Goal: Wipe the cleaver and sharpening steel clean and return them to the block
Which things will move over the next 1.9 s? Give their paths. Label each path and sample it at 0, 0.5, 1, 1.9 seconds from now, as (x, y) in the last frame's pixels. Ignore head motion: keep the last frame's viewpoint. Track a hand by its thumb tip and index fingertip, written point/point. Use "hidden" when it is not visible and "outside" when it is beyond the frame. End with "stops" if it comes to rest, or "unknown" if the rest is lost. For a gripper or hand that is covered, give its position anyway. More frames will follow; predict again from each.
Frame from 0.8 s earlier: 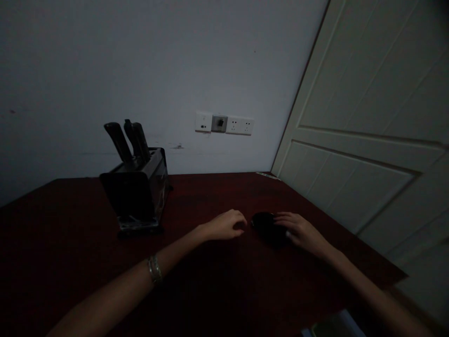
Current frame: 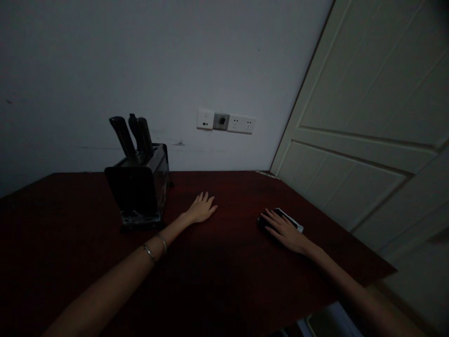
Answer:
black and white wiping cloth: (280, 223) (318, 236) (328, 240) (327, 240)
right hand: (267, 230)/(261, 215) (298, 240)/(293, 223) (309, 241)/(305, 224) (221, 232)/(214, 214)

